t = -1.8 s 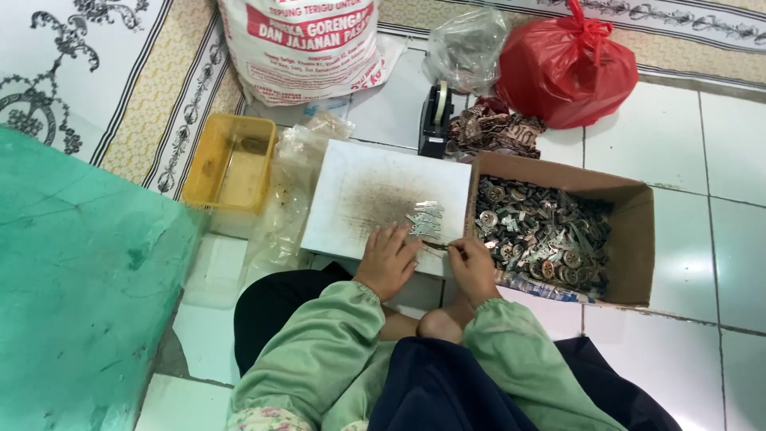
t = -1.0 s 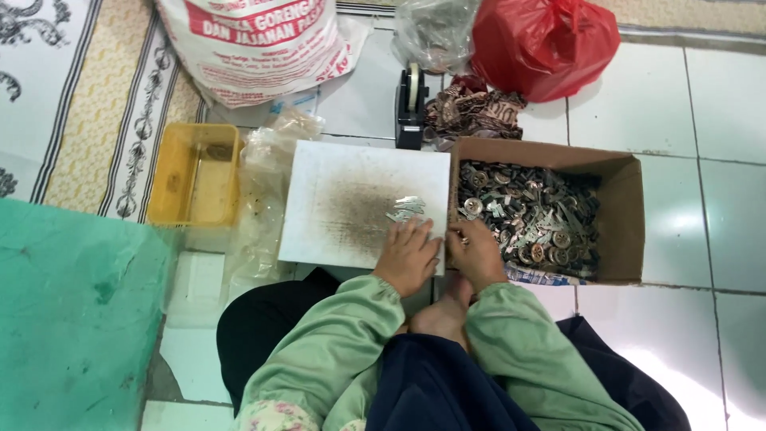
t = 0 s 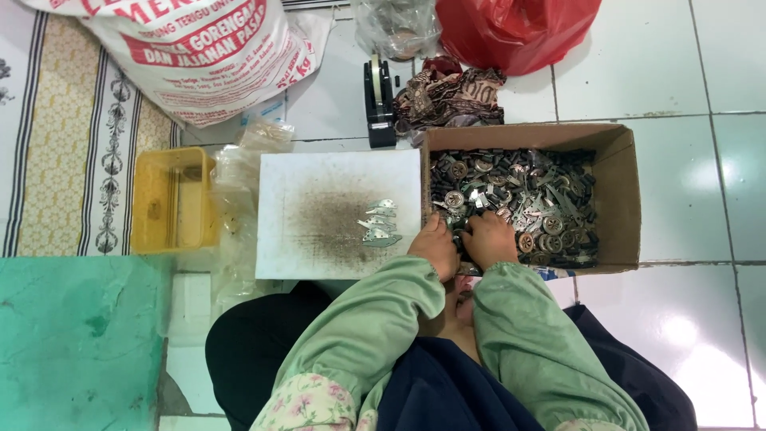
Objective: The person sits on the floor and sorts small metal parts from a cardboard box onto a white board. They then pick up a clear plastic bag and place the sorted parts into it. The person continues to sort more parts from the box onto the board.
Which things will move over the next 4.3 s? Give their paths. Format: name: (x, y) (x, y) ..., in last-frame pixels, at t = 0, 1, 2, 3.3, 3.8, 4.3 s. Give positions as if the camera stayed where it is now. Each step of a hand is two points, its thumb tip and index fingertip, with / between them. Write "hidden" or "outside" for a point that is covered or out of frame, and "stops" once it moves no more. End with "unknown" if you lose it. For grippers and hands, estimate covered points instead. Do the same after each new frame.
left hand: (460, 254)/(446, 244) (380, 279)/(376, 252) (496, 264)/(494, 245) (418, 280)/(419, 262) (366, 274)/(365, 255) (371, 263)/(372, 239)
right hand: (465, 235)/(471, 229) (394, 252)/(398, 250) (520, 232)/(524, 222) (459, 246)/(457, 236) (384, 245)/(385, 232) (389, 231)/(390, 218)

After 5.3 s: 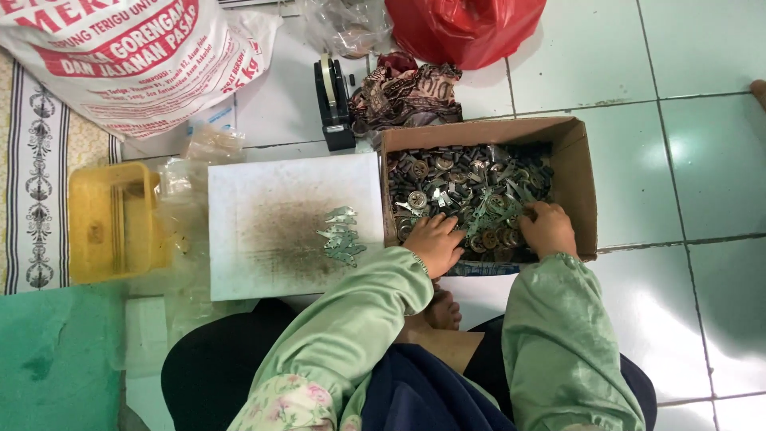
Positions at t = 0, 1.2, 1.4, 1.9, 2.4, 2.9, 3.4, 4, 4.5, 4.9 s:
small clear plastic bag: hidden hidden hidden hidden hidden (166, 323) (161, 325) (70, 395) outside (93, 381)
flat silver metal part: hidden (400, 245) (369, 240) (348, 243) hidden hidden hidden hidden hidden hidden
left hand: (463, 250)/(463, 233) (400, 274)/(401, 257) (334, 279)/(333, 267) (334, 257)/(331, 229) (323, 264)/(320, 237) (159, 344)/(157, 331) (155, 341)/(162, 331) (140, 360)/(131, 339) (130, 395)/(111, 379) (131, 356)/(137, 339)
right hand: (523, 218)/(528, 206) (417, 245)/(418, 233) (377, 236)/(369, 228) (351, 234)/(346, 224) (360, 248)/(354, 228) (232, 305)/(226, 304) (195, 315)/(187, 298) (113, 365)/(107, 364) (199, 275)/(194, 269) (185, 262)/(184, 255)

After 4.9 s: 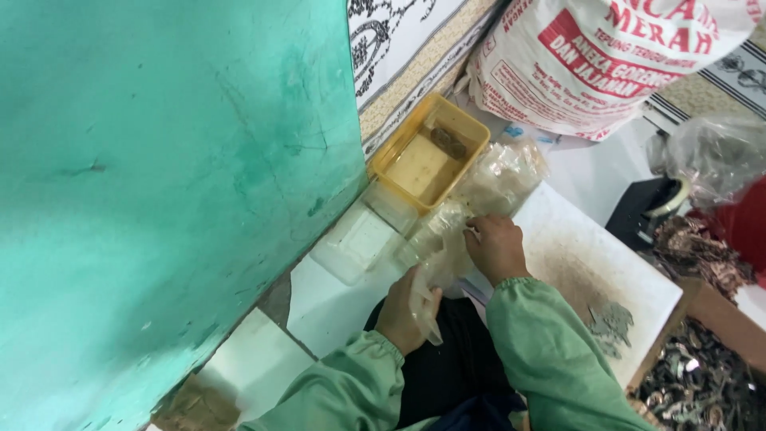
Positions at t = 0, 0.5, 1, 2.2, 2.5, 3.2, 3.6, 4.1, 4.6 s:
small clear plastic bag: (431, 287) (433, 234) (421, 252) (439, 269) (404, 306) (413, 269) (528, 377) outside outside
left hand: (439, 285)/(437, 271) (433, 250)/(431, 230) (403, 268)/(409, 241) (419, 259)/(419, 259) (408, 302)/(410, 286) (422, 283)/(425, 262) (476, 311)/(483, 310) outside outside
right hand: (468, 231)/(468, 224) (467, 198)/(469, 198) (444, 208)/(443, 202) (436, 234)/(444, 222) (395, 229)/(376, 228) (460, 294)/(458, 258) (547, 394)/(543, 390) outside outside

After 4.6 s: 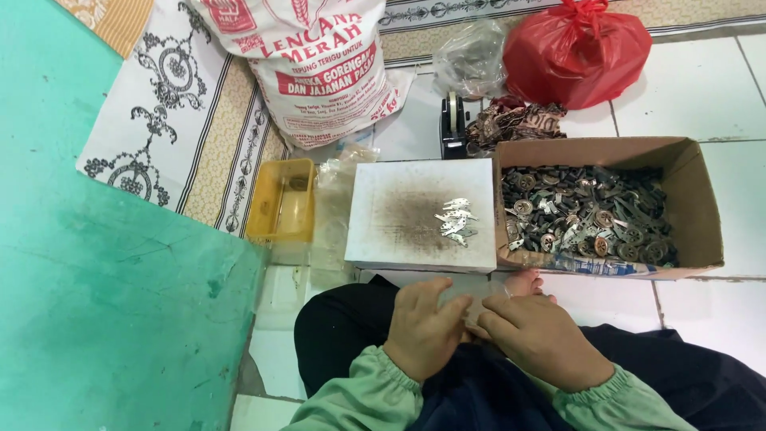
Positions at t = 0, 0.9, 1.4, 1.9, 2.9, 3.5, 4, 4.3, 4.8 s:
small clear plastic bag: (474, 297) (441, 313) (438, 305) (445, 284) (409, 212) (412, 212) (404, 208) (407, 219) (409, 220)
flat silver metal part: hidden (455, 237) (460, 237) (445, 267) hidden hidden hidden hidden hidden
flat silver metal part: hidden hidden hidden hidden hidden hidden (454, 229) (453, 228) (413, 217)
left hand: (460, 309)/(466, 299) (424, 302)/(436, 291) (419, 293)/(431, 285) (427, 271)/(445, 257) (380, 206)/(391, 182) (385, 205)/(396, 178) (380, 203)/(391, 176) (381, 214)/(392, 189) (388, 214)/(401, 191)
right hand: (479, 330)/(491, 326) (475, 246)/(474, 239) (464, 244)/(467, 246) (458, 275)/(451, 265) (465, 220)/(466, 216) (457, 191)/(446, 181) (459, 240)/(464, 232) (463, 239)/(466, 232) (433, 222)/(424, 217)

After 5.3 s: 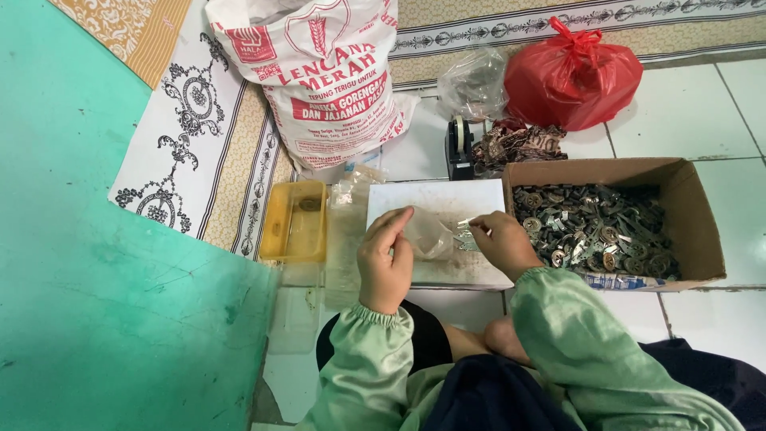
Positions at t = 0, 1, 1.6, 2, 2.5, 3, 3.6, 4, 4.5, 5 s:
small clear plastic bag: (430, 235) (441, 246) (441, 246) (441, 248) (444, 245) (444, 233) (446, 247) (447, 249) (443, 239) (442, 249)
flat silver metal part: (467, 223) (447, 238) hidden hidden hidden hidden hidden hidden hidden hidden
flat silver metal part: hidden hidden hidden hidden hidden hidden (477, 235) (451, 232) hidden hidden
left hand: (396, 233)/(410, 206) (416, 242)/(428, 220) (417, 239)/(427, 216) (416, 246)/(426, 222) (426, 244)/(438, 222) (415, 233)/(427, 206) (422, 246)/(432, 223) (424, 245)/(433, 222) (418, 234)/(428, 210) (418, 246)/(427, 225)
right hand: (474, 228)/(473, 223) (463, 242)/(455, 234) (476, 262)/(479, 257) (481, 259)/(484, 256) (459, 246)/(458, 243) (490, 218)/(485, 214) (484, 241)/(486, 240) (464, 233)/(457, 231) (476, 236)/(474, 232) (469, 243)/(473, 241)

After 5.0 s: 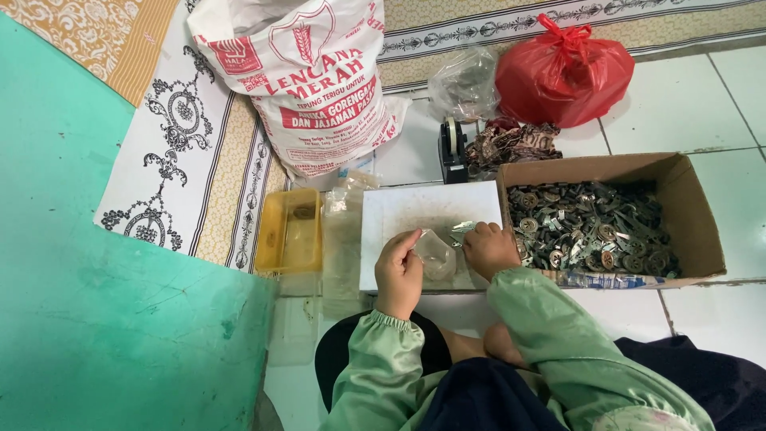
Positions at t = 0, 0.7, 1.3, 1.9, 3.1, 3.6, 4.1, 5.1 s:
small clear plastic bag: (436, 255) (431, 266) (433, 259) (430, 240) (414, 265) (417, 263) (416, 264) (430, 255)
left hand: (411, 254)/(420, 231) (408, 250)/(420, 228) (406, 251)/(413, 227) (406, 241)/(410, 215) (389, 271)/(392, 244) (393, 268)/(396, 242) (390, 270)/(393, 243) (407, 256)/(415, 233)
right hand: (465, 245)/(469, 243) (426, 242)/(426, 235) (465, 251)/(469, 242) (466, 243)/(467, 241) (436, 319)/(433, 315) (443, 303)/(446, 301) (435, 307)/(438, 302) (486, 292)/(477, 284)

